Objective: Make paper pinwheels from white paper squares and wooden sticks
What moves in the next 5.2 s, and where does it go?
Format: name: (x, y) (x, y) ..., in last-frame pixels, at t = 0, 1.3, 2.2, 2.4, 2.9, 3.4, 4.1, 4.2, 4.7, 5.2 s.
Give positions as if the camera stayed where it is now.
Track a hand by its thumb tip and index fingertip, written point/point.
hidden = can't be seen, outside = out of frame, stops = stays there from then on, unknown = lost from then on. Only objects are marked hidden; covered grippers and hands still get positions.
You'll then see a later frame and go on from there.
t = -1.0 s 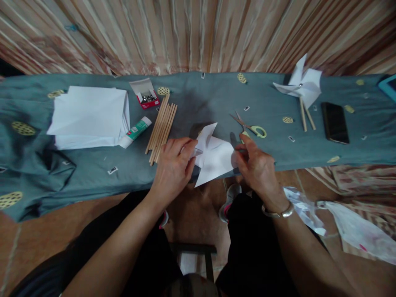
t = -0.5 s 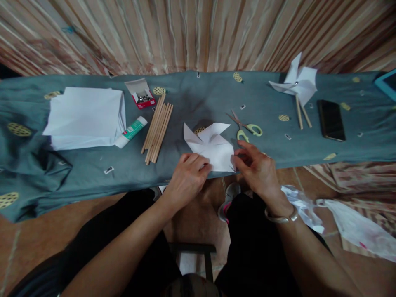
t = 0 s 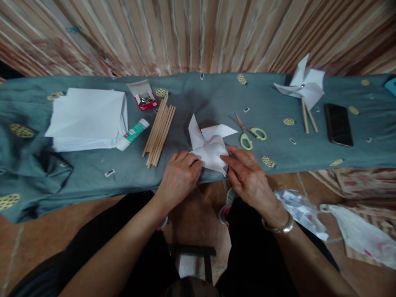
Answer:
left hand: (201, 167)/(202, 165) (202, 165)/(207, 163) (203, 167)/(206, 167) (203, 167)/(207, 166) (203, 167)/(207, 166) (203, 166)/(207, 165) (203, 166)/(207, 166) (203, 165)/(207, 166) (203, 160)/(205, 158) (180, 143)/(184, 141)
right hand: (232, 168)/(219, 156) (212, 151)/(208, 150) (213, 154)/(206, 149) (213, 155)/(204, 147) (213, 156)/(202, 145) (213, 155)/(201, 142) (212, 155)/(200, 141) (212, 155)/(199, 141) (212, 154)/(200, 145) (215, 153)/(202, 147)

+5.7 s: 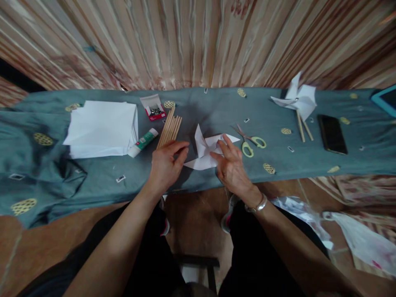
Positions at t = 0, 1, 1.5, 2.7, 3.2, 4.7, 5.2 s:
white paper pinwheel without a stick: (209, 151) (206, 150) (205, 149) (213, 136) (211, 155) (216, 162) (216, 162)
left hand: (186, 149)/(191, 146) (179, 153)/(182, 145) (170, 152)/(172, 142) (184, 147)/(178, 137) (212, 165)/(205, 153) (217, 173)/(214, 155) (215, 168)/(214, 160)
right hand: (218, 161)/(209, 156) (216, 163)/(207, 152) (223, 156)/(216, 143) (235, 141)/(244, 117) (233, 154)/(241, 131) (215, 166)/(220, 152) (215, 165)/(221, 154)

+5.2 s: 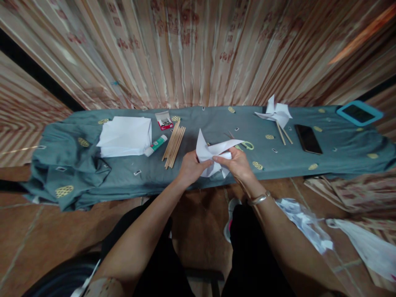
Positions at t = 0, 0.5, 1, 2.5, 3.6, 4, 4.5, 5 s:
white paper pinwheel without a stick: (213, 157) (213, 158) (212, 157) (138, 122) (114, 120) (146, 124) (173, 124) (182, 127)
small metal thumbtack: hidden hidden hidden hidden hidden hidden (216, 148) (207, 156)
left hand: (212, 161)/(212, 157) (213, 165)/(212, 161) (212, 162)/(212, 158) (138, 127)/(133, 121) (116, 124)/(109, 118) (145, 127)/(143, 122) (174, 128)/(169, 122) (183, 130)/(179, 126)
right hand: (211, 157)/(216, 151) (212, 158)/(216, 153) (212, 158)/(216, 153) (195, 148)/(193, 150) (169, 123)/(168, 126) (208, 156)/(208, 157) (217, 150)/(214, 150) (209, 157)/(207, 157)

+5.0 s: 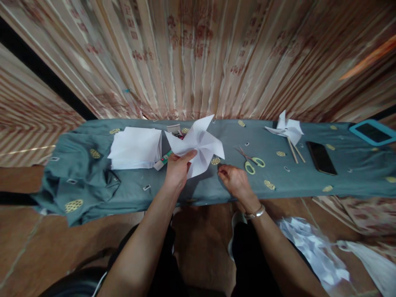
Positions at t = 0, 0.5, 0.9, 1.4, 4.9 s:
white paper pinwheel without a stick: (198, 147) (209, 153) (224, 161) (235, 167) (232, 169)
small metal thumbtack: (218, 172) (234, 169) (244, 172) (237, 170) (234, 171)
left hand: (200, 150)/(194, 144) (210, 157)/(204, 151) (225, 164)/(220, 158) (235, 170)/(231, 166) (233, 173)/(230, 164)
right hand: (220, 173)/(217, 172) (235, 172)/(233, 171) (246, 174)/(244, 174) (240, 172)/(237, 173) (234, 173)/(239, 168)

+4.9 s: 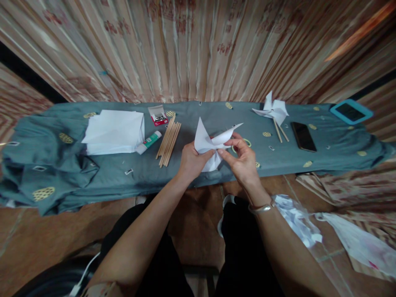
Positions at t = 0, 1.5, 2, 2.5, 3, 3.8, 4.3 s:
right hand: (218, 151)/(223, 146) (216, 156)/(218, 150) (217, 155)/(228, 139) (218, 153)/(230, 140) (218, 153)/(233, 139) (217, 153)/(222, 142) (216, 153)/(216, 154)

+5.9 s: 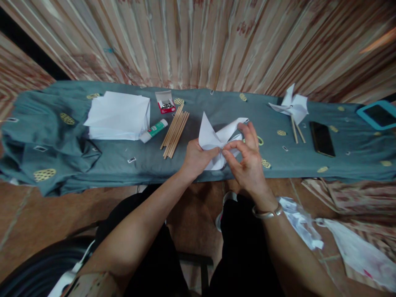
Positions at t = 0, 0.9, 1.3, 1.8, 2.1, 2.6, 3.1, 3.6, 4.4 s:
right hand: (224, 152)/(224, 153) (224, 150)/(226, 151) (223, 150)/(245, 126) (223, 152)/(244, 128) (223, 151)/(241, 127) (223, 150)/(238, 128) (224, 150)/(236, 131) (224, 149)/(234, 132) (221, 148)/(231, 134)

